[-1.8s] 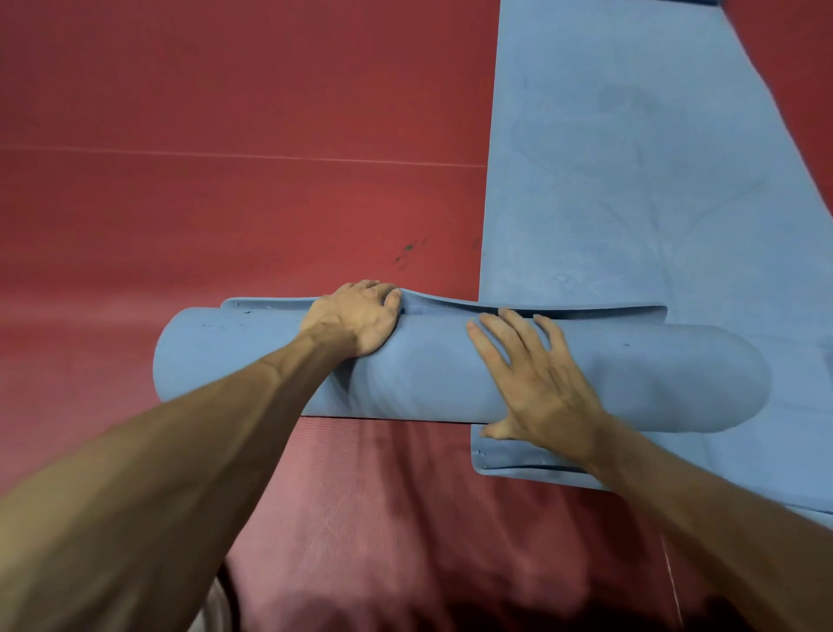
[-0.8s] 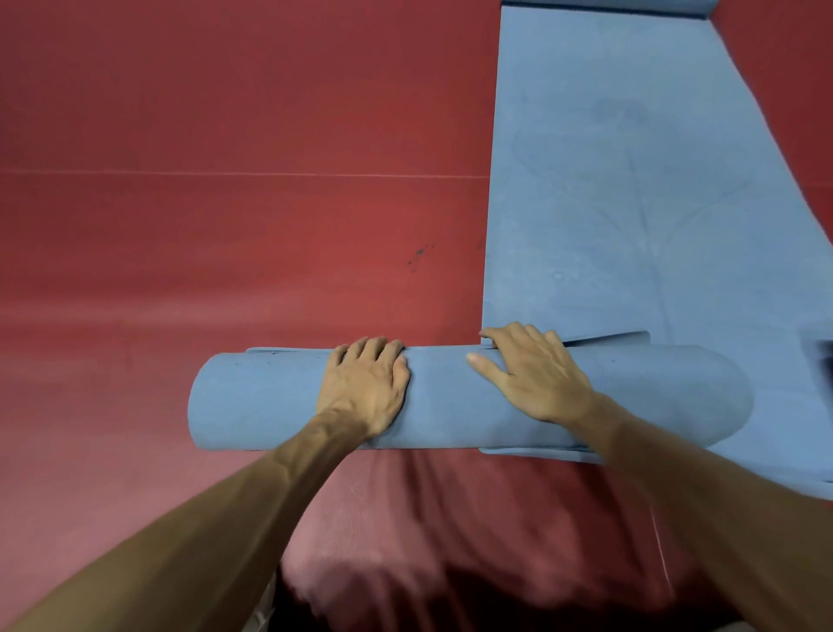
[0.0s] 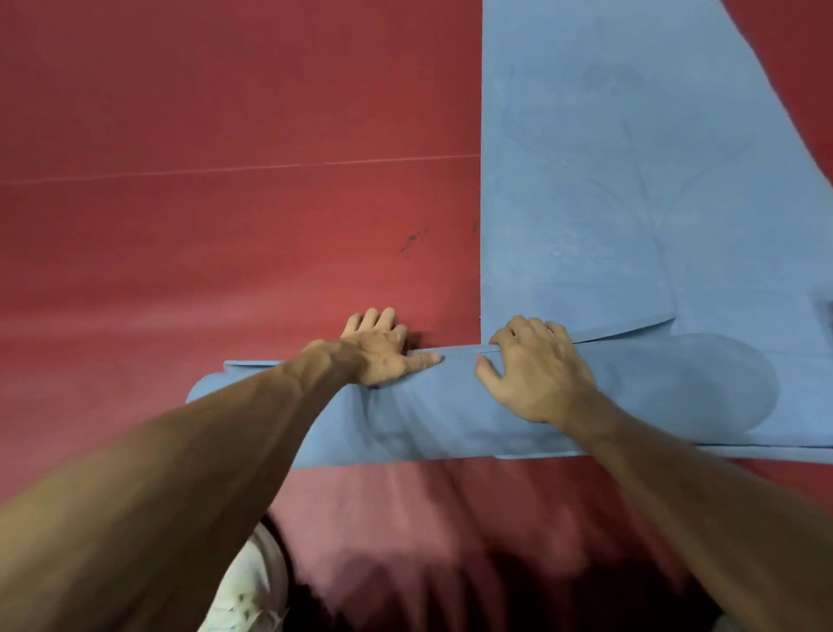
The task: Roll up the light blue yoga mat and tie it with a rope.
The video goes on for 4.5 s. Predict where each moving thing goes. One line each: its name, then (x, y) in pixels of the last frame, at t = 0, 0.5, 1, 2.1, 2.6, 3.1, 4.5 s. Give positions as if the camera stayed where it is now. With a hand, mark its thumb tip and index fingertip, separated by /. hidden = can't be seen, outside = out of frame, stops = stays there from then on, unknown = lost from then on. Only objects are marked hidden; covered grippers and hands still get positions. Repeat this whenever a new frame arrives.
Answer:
light blue yoga mat: (462, 404) (476, 439) (487, 437) hidden hidden hidden hidden
left hand: (434, 356)/(394, 358) (461, 512)/(455, 397) (478, 495)/(471, 390) unknown
right hand: (481, 357)/(501, 352) (497, 428)/(515, 396) (563, 489)/(563, 370) unknown

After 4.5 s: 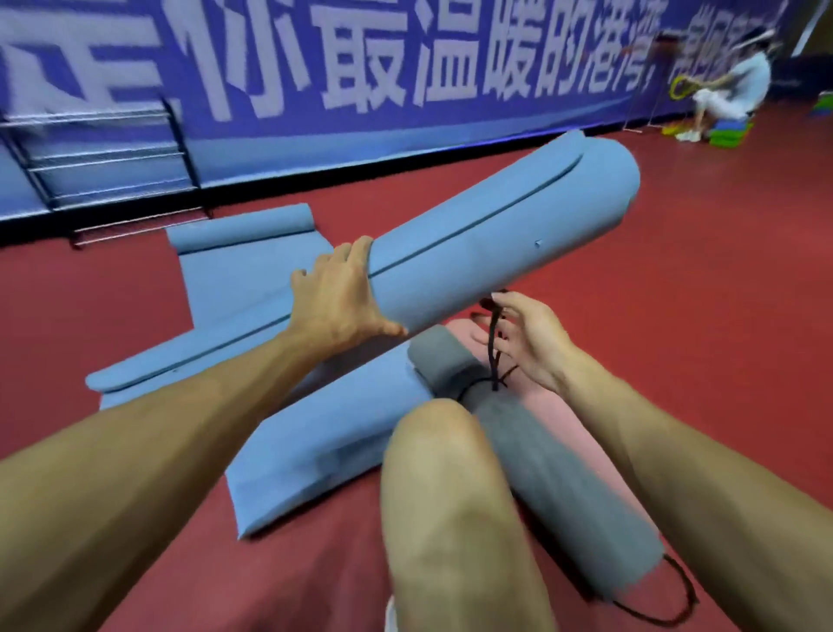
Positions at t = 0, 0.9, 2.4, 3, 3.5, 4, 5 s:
light blue yoga mat: (397, 280) (141, 386) (57, 451) (42, 460) (52, 435) (7, 451) (80, 453)
black rope loop: (495, 345) (198, 392) (60, 326) outside outside outside (55, 396)
left hand: (411, 334)/(375, 251) (143, 450)/(105, 354) (97, 337)/(11, 262) (78, 336)/outside outside outside outside
right hand: (487, 299)/(480, 297) (123, 327)/(218, 323) outside/(99, 199) outside/(52, 193) (34, 232)/(74, 196) (68, 199)/(62, 218) (170, 323)/(141, 295)

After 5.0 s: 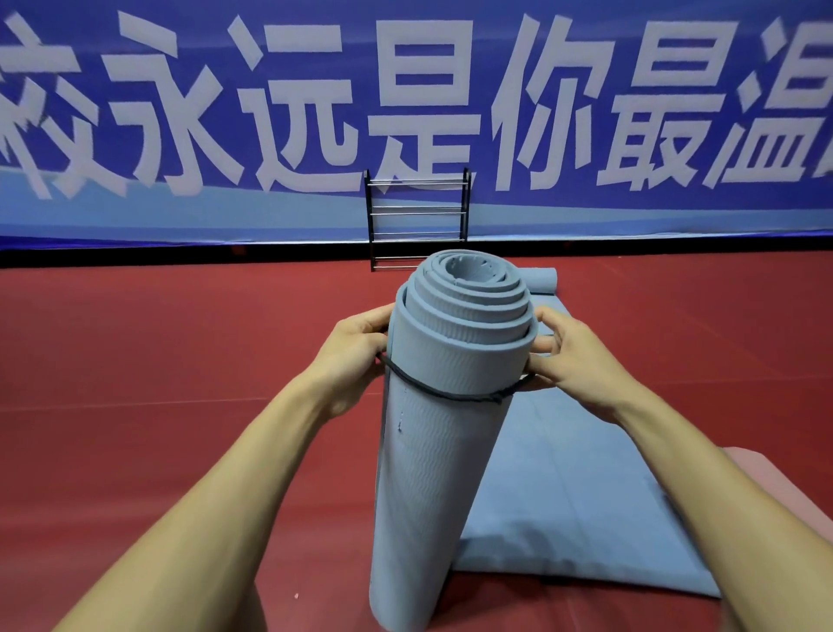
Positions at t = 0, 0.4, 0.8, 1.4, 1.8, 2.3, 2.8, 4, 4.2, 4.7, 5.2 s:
light blue yoga mat: (436, 443) (434, 442) (445, 443) (445, 454) (448, 446) (437, 432) (445, 445) (413, 487) (408, 489) (394, 457) (404, 451)
black rope loop: (453, 395) (440, 405) (455, 403) (452, 423) (453, 424) (440, 458) (428, 509) (428, 509) (428, 509) (394, 495) (406, 500)
left hand: (392, 361)/(429, 317) (396, 365)/(416, 353) (382, 358)/(402, 324) (451, 402)/(417, 347) (448, 445)/(409, 352) (439, 442)/(406, 391) (447, 390)/(424, 312) (408, 285)/(402, 301) (390, 283)/(388, 318) (338, 354)/(379, 362) (350, 429)/(378, 425)
right hand: (519, 361)/(507, 331) (507, 381)/(476, 364) (512, 369)/(501, 373) (461, 433)/(466, 356) (486, 377)/(486, 339) (450, 473)/(474, 374) (486, 412)/(481, 313) (439, 286)/(475, 318) (425, 281)/(436, 326) (459, 349)/(425, 354) (456, 434)/(436, 465)

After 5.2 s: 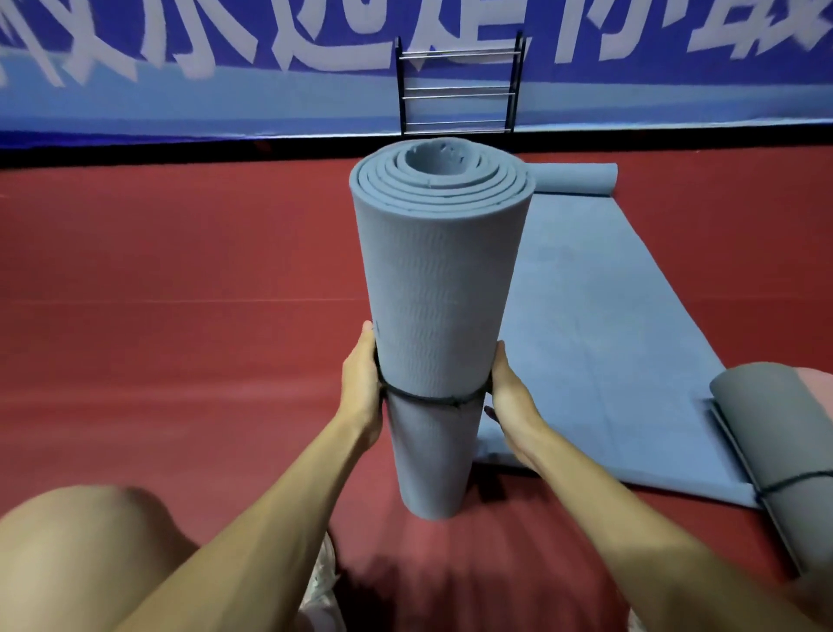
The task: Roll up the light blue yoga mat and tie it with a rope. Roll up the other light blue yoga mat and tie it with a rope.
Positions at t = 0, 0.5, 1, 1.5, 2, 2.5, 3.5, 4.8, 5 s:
light blue yoga mat: (437, 352) (461, 344) (594, 147) outside outside outside outside stops
light blue yoga mat with line markings: (586, 313) (586, 313) (586, 313) (586, 313) (586, 313) (586, 313) (586, 313) (562, 324) (553, 323)
black rope loop: (437, 400) (455, 391) (572, 186) outside outside outside outside stops
left hand: (379, 327)/(409, 324) (473, 426)/(424, 340) (616, 211)/(558, 171) outside outside outside outside (463, 449)/(489, 446) (433, 437)/(458, 436)
right hand: (495, 338)/(470, 369) (509, 351)/(488, 362) (688, 138)/(625, 151) outside outside outside outside (570, 466)/(572, 463) (536, 455)/(538, 444)

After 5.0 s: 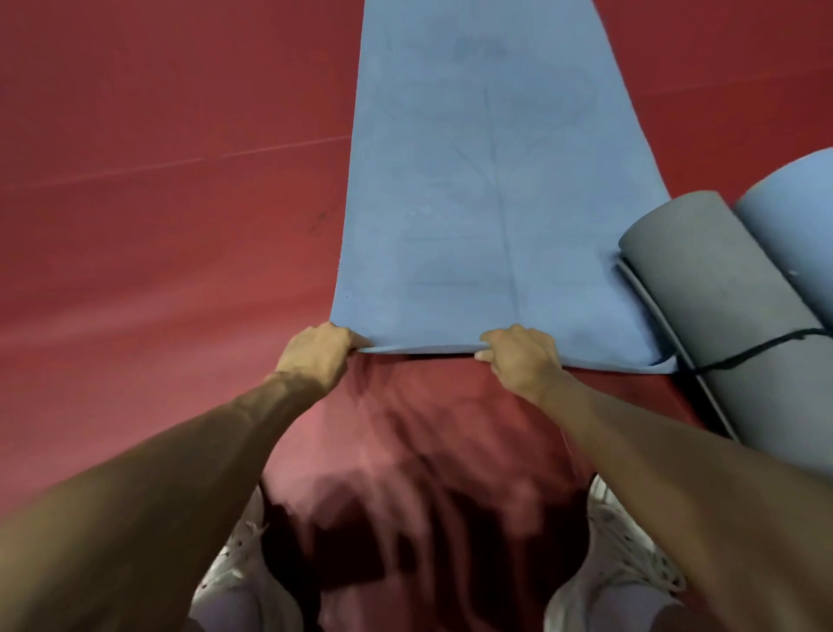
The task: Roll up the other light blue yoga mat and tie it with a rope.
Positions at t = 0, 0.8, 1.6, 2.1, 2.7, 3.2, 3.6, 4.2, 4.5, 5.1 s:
light blue yoga mat with line markings: (492, 143) (483, 164) (477, 145) (437, 148) (459, 152) (457, 157) (457, 175) (455, 199) (456, 201) (454, 225)
rolled gray yoga mat: (742, 326) (805, 346) outside (830, 339) (644, 288) stops
left hand: (332, 354)/(372, 342) (560, 370)/(567, 357) (492, 366)/(533, 352) (390, 362)/(426, 358) (482, 352)/(487, 350) (371, 344)/(385, 328) (379, 370)/(393, 336) (415, 357)/(413, 331) (410, 361)/(414, 347) (407, 389)/(407, 388)
right hand: (479, 346)/(481, 329) (646, 337)/(644, 310) (684, 318)/(713, 277) (695, 302)/(726, 278) (535, 326)/(535, 307) (493, 362)/(465, 337) (461, 381)/(464, 348) (457, 373)/(466, 353) (454, 372)/(462, 360) (463, 396)/(461, 390)

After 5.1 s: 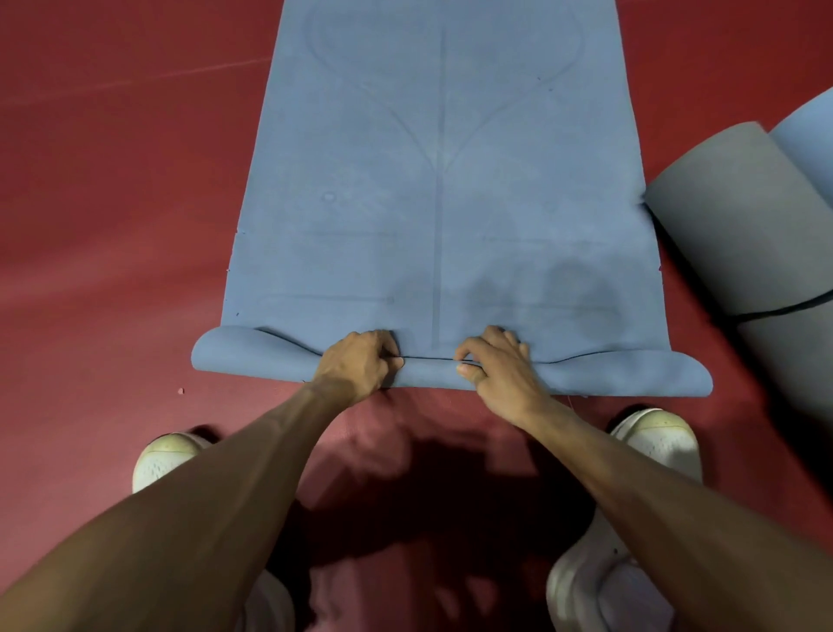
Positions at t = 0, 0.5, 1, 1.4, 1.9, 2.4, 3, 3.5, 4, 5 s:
light blue yoga mat with line markings: (442, 163) (442, 177) (442, 177) (444, 162) (447, 154) (445, 153) (443, 148) (443, 127) (442, 126) (442, 119)
left hand: (395, 355)/(395, 355) (392, 368)/(409, 355) (405, 357)/(409, 343) (400, 335)/(414, 331) (410, 321)/(402, 320) (405, 318)/(400, 305) (402, 296)/(400, 289) (403, 314)/(394, 278) (407, 306)/(400, 283) (418, 265)/(410, 254)
right hand: (458, 361)/(456, 354) (456, 356)/(464, 358) (456, 339)/(461, 332) (463, 370)/(468, 342) (474, 333)/(463, 324) (471, 315)/(483, 310) (480, 332)/(486, 303) (478, 303)/(471, 286) (476, 295)/(467, 282) (445, 277)/(452, 249)

